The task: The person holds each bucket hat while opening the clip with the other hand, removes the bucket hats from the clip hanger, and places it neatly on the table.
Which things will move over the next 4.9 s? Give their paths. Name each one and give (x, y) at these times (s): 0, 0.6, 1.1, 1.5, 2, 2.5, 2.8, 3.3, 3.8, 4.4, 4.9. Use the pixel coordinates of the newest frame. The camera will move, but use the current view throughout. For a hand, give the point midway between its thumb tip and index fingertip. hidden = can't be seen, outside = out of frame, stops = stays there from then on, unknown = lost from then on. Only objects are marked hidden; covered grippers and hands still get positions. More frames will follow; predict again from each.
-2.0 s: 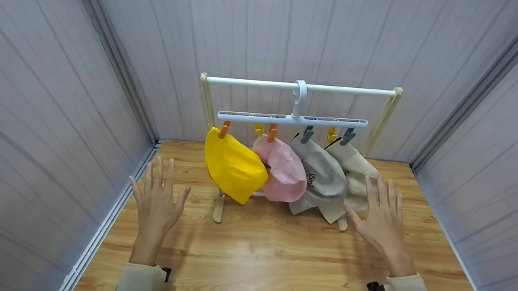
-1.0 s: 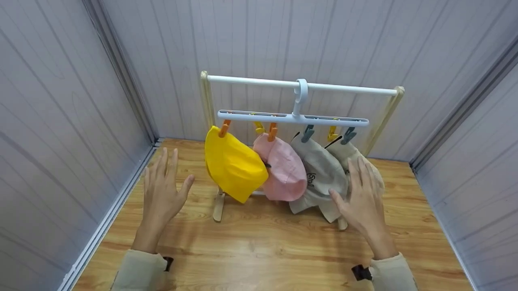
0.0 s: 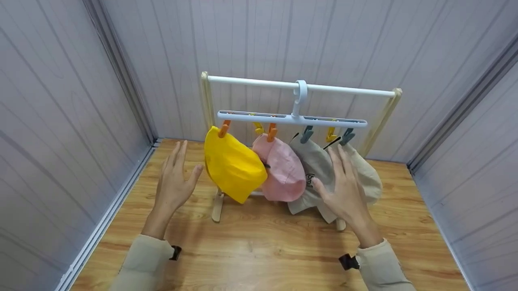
left hand: (191, 152) (198, 147) (200, 145) (204, 145) (207, 145) (207, 144) (207, 144) (206, 146) (205, 147) (206, 148) (207, 151)
right hand: (319, 163) (310, 159) (302, 157) (292, 155) (282, 154) (274, 153) (270, 152) (262, 150) (256, 148) (244, 144) (234, 137)

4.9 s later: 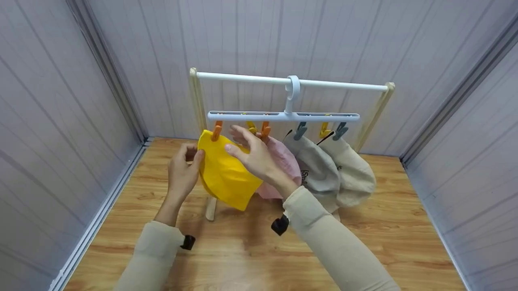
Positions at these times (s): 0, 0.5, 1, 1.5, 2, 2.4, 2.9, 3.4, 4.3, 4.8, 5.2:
right hand: (226, 135) (218, 129) (216, 128) stops

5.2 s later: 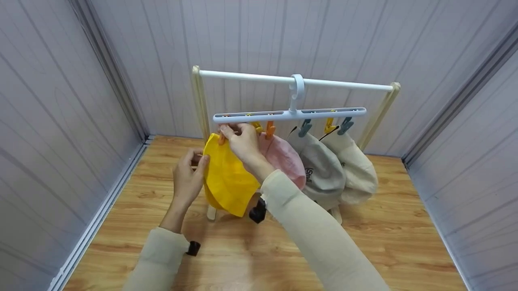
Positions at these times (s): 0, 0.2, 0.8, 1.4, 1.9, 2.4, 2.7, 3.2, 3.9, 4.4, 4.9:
yellow bucket hat: (228, 176) (228, 176) (227, 180) (225, 183) (222, 184) (219, 185) (219, 185) stops
left hand: (205, 153) (205, 154) (202, 156) (197, 159) (192, 161) (190, 161) (189, 162) (191, 165) stops

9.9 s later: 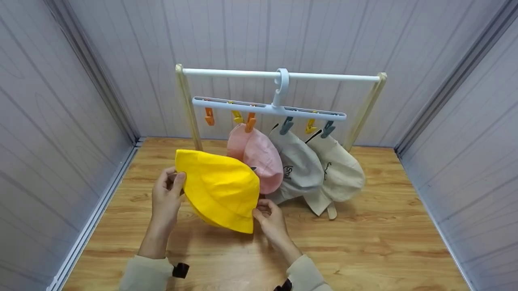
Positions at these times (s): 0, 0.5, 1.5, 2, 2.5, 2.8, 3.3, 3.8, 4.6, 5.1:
yellow bucket hat: (218, 189) (216, 194) (209, 206) (198, 207) (184, 206) (178, 207) (173, 206) (170, 206) (167, 210) (165, 213)
left hand: (180, 170) (175, 176) (165, 194) (155, 198) (141, 200) (134, 202) (132, 203) (130, 206) (126, 213) (125, 219)
right hand: (251, 204) (253, 204) (248, 207) (238, 213) (224, 213) (219, 215) (216, 214) (212, 208) (210, 208) (209, 211)

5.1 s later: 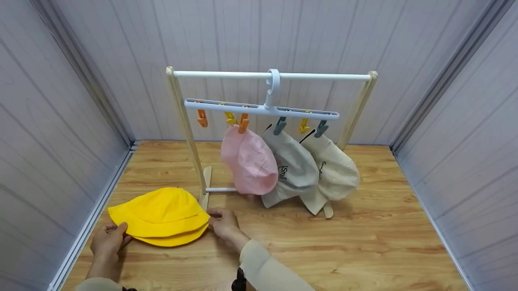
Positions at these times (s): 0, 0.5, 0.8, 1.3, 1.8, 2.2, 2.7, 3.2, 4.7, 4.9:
left hand: (121, 223) (118, 225) (116, 227) (113, 229) (110, 230) (110, 230) (109, 230) (104, 218) (187, 166) (195, 162)
right hand: (205, 213) (204, 215) (203, 215) (199, 215) (197, 215) (198, 216) (202, 214) (213, 199) (274, 161) (278, 160)

